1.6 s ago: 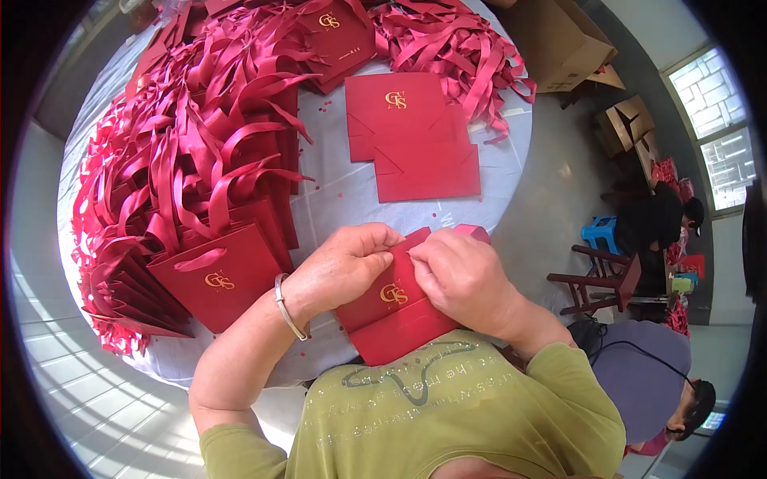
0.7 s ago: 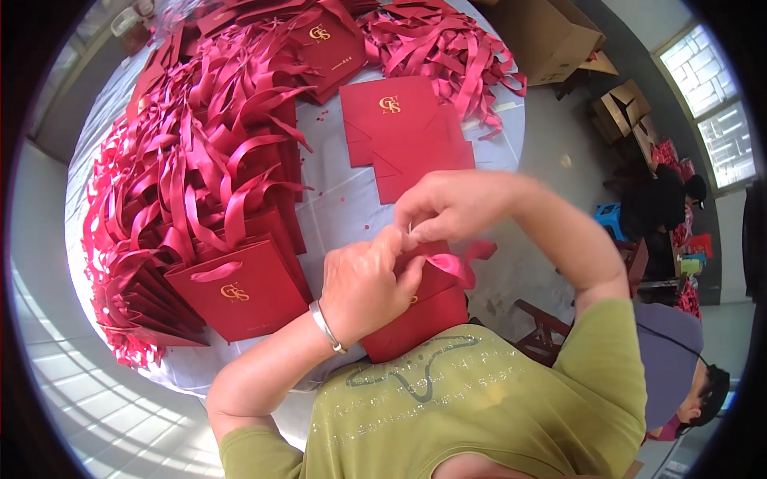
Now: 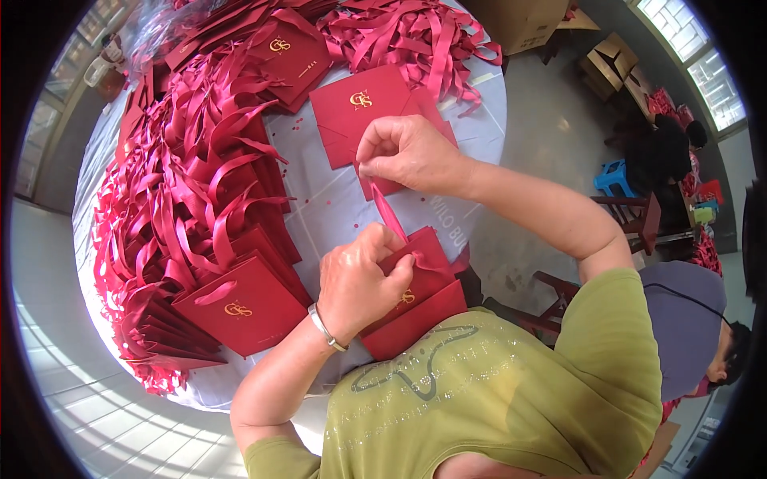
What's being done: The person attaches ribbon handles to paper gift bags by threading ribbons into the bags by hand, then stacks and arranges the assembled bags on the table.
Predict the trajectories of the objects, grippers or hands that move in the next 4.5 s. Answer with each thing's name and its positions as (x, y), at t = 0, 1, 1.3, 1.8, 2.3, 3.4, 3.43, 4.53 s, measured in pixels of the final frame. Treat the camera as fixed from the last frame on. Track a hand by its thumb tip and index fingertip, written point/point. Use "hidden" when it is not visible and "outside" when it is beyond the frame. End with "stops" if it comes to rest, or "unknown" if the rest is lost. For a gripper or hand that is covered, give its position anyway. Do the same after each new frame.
red paper gift bag with gold logo: (412, 298) (411, 296) (410, 294) (408, 295) (412, 290) (419, 274) (419, 274) (431, 280)
pink satin ribbon handle: (395, 228) (431, 260) (457, 253) (423, 258) (431, 249) (393, 206) (394, 206) (420, 269)
left hand: (407, 259)/(389, 249) (402, 249)/(395, 244) (405, 248)/(393, 245) (404, 252)/(396, 248) (381, 252)/(384, 239) (375, 245)/(386, 245) (376, 245)/(386, 244) (379, 254)/(382, 249)
right hand: (363, 172)/(362, 166) (473, 234)/(472, 242) (511, 232)/(506, 222) (431, 214)/(420, 200) (423, 239)/(421, 230) (413, 256)/(415, 245) (412, 256)/(414, 246) (394, 248)/(392, 235)

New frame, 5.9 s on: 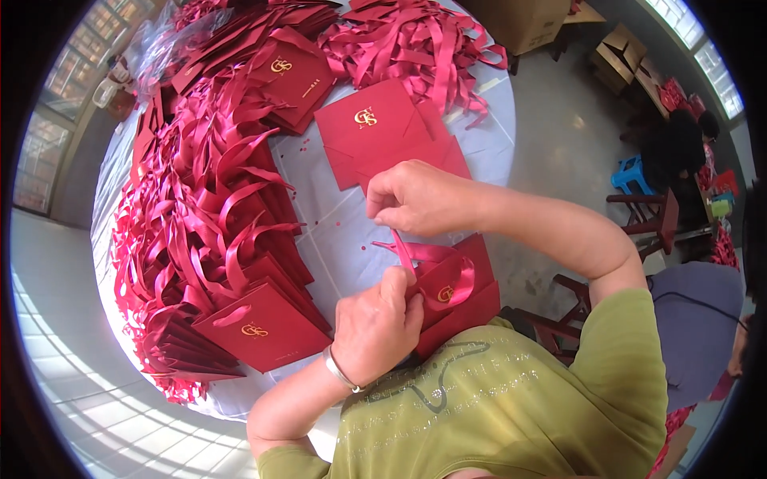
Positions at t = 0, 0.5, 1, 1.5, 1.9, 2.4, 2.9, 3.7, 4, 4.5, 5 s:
pink satin ribbon handle: (461, 283) (452, 288) (450, 289) (447, 291) (437, 272) (434, 272) (440, 275) (439, 274) (440, 277) (438, 270) (446, 253)
left hand: (417, 297)/(405, 283) (419, 295)/(407, 283) (408, 299)/(400, 280) (406, 297)/(409, 279) (402, 292)/(406, 278) (404, 294)/(404, 276) (402, 287)/(391, 275) (406, 290)/(395, 273) (405, 295)/(398, 274) (418, 298)/(415, 277) (440, 282)/(439, 272)
right hand: (378, 220)/(377, 214) (383, 242)/(383, 232) (393, 212)/(382, 207) (392, 208)/(400, 206) (384, 184)/(393, 184) (445, 187)/(452, 179) (499, 279)/(484, 285) (496, 299)/(494, 275) (488, 250)/(487, 240) (462, 267)/(466, 261) (466, 247)/(470, 241)

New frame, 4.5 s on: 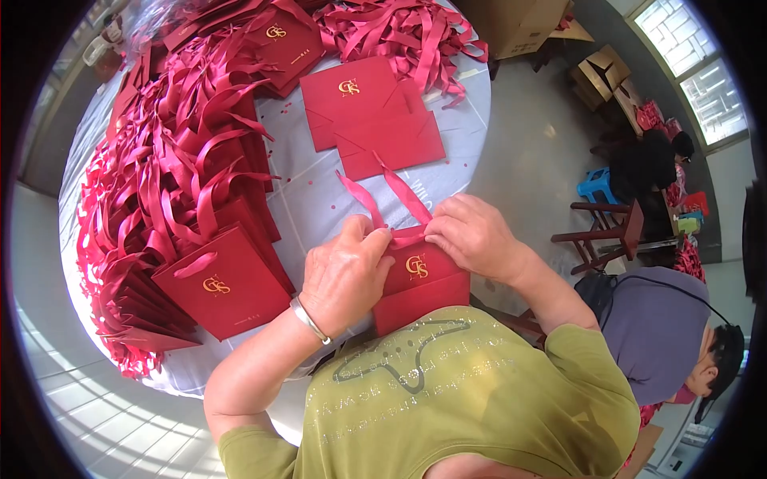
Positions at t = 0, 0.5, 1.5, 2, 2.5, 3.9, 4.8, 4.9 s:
red paper gift bag with gold logo: (418, 278) (419, 279) (424, 282) (425, 287) (432, 285) (376, 98) (386, 242) (386, 240)
pink satin ribbon handle: (407, 236) (416, 220) (423, 210) (426, 212) (369, 220) hidden (357, 159) (357, 158)
left hand: (386, 263)/(384, 241) (409, 249)/(408, 239) (423, 244)/(416, 241) (425, 249)/(417, 244) (426, 258)/(422, 239) (290, 138)/(294, 128) (376, 225)/(363, 201) (377, 227)/(364, 202)
right hand: (431, 235)/(436, 229) (437, 215)/(440, 211) (437, 225)/(442, 226) (428, 221)/(444, 236) (389, 213)/(407, 210) (449, 167)/(456, 131) (440, 83)/(434, 75) (443, 74)/(436, 65)

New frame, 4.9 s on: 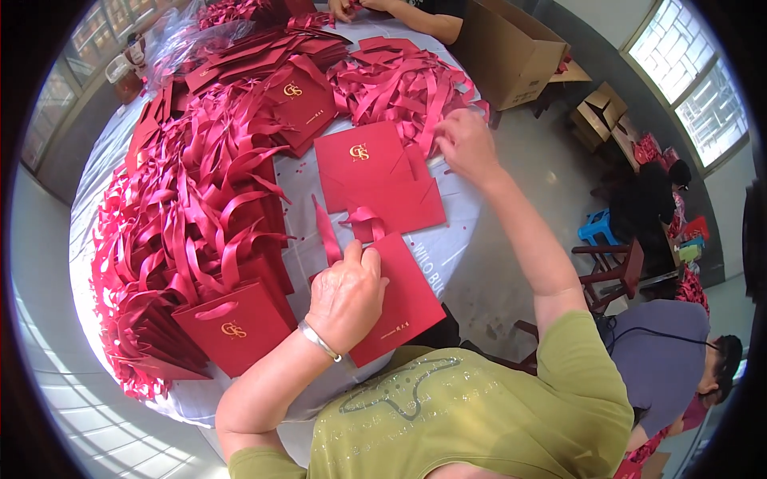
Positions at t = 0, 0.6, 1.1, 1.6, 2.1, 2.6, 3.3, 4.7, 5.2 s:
red paper gift bag with gold logo: (389, 297) (386, 299) (385, 311) (385, 311) (386, 313) (388, 316) (400, 331) (405, 336) (405, 336)
pink satin ribbon handle: (364, 222) (364, 219) (366, 230) (366, 231) (367, 232) (367, 233) (347, 249) (357, 251) (358, 251)
pink satin ribbon handle: hidden (435, 147) (448, 203) (447, 206) (448, 208) (446, 205) (442, 277) (434, 278) (434, 281)
left hand: (381, 285)/(370, 263) (373, 277)/(362, 249) (376, 274)/(367, 260) (371, 267)/(380, 266) (374, 268)/(383, 264) (381, 271)/(386, 263) (404, 284)/(392, 278) (409, 293)/(399, 289) (410, 293)/(399, 288)
right hand: (444, 137)/(438, 129) (437, 203)/(437, 193) (408, 265)/(409, 255) (406, 268)/(404, 261) (404, 274)/(400, 267) (393, 266)/(400, 261) (399, 239)/(391, 233) (392, 209)/(393, 204) (393, 205)/(393, 202)

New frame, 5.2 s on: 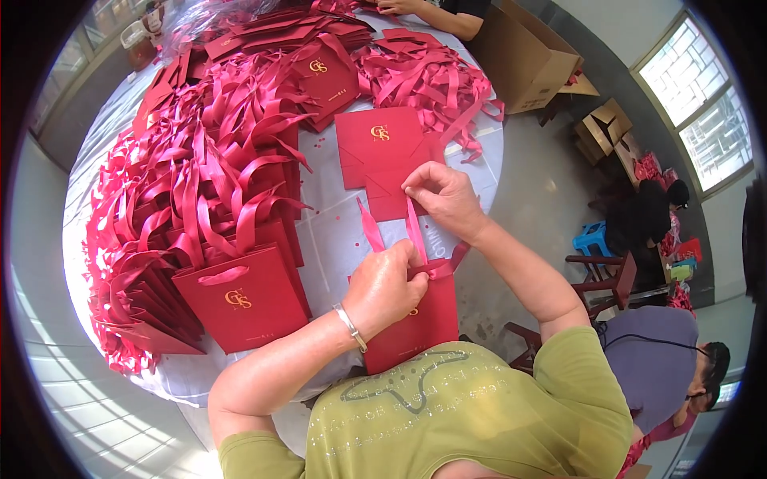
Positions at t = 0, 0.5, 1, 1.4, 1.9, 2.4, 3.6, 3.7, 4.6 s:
red paper gift bag with gold logo: (412, 319) (409, 318) (409, 317) (411, 316) (409, 316) (409, 315) (415, 303) (415, 303) (410, 308)
pink satin ribbon handle: (372, 229) (368, 225) (369, 226) (369, 225) (368, 223) (368, 220) stops
pink satin ribbon handle: (443, 266) (454, 255) (455, 255) (454, 247) (470, 236) (476, 241) (440, 253) (431, 241) (428, 236)
left hand: (421, 275)/(410, 269) (418, 272)/(415, 265) (416, 273)/(418, 262) (414, 276)/(420, 260) (414, 275)/(418, 259) (417, 268)/(417, 258) (377, 261)/(385, 260) stops
right hand: (409, 187)/(410, 185) (474, 244)/(471, 257) (469, 250)/(457, 268) (468, 246)/(458, 252) (507, 208)/(501, 206) (533, 192)/(523, 176) (445, 249)/(442, 234) (440, 252)/(436, 237) (408, 275)/(411, 271)

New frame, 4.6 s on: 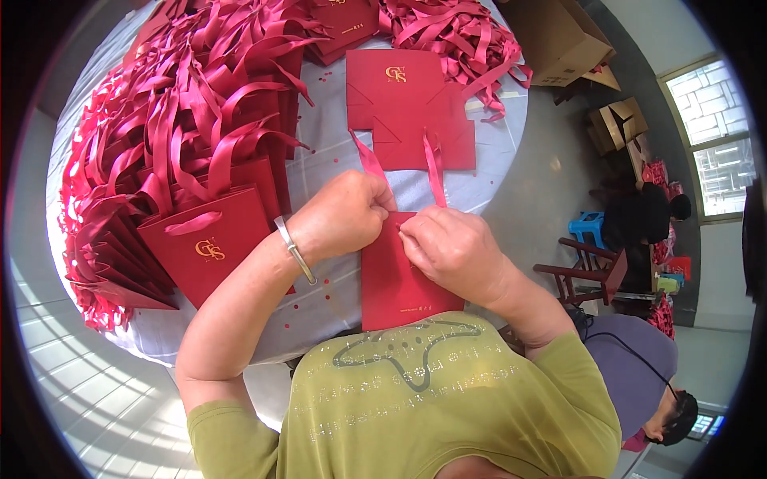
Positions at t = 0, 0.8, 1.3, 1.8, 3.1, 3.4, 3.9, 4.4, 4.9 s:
red paper gift bag with gold logo: (407, 273) (432, 281) (444, 279) (440, 283) (438, 280) (436, 282) (432, 283) (408, 248) (202, 293)
pink satin ribbon handle: (369, 160) (376, 172) (375, 176) (380, 187) (375, 180) (373, 182) (383, 184) hidden hidden
pink satin ribbon handle: (439, 194) (454, 242) (445, 270) (435, 275) (413, 238) (416, 239) (423, 239) (342, 247) (177, 265)
left hand: (376, 211)/(384, 212) (395, 251)/(390, 234) (398, 256)/(392, 238) (397, 261)/(412, 245) (386, 250)/(390, 228) (388, 241)/(381, 220) (419, 234)/(384, 238) (336, 72)/(359, 56) unknown
right hand: (410, 235)/(415, 232) (411, 222)/(393, 214) (396, 243)/(386, 225) (393, 233)/(391, 210) (388, 118)/(403, 115) (451, 156)/(460, 161) (459, 240)/(462, 232) (474, 195)/(469, 176) (248, 253)/(251, 188)

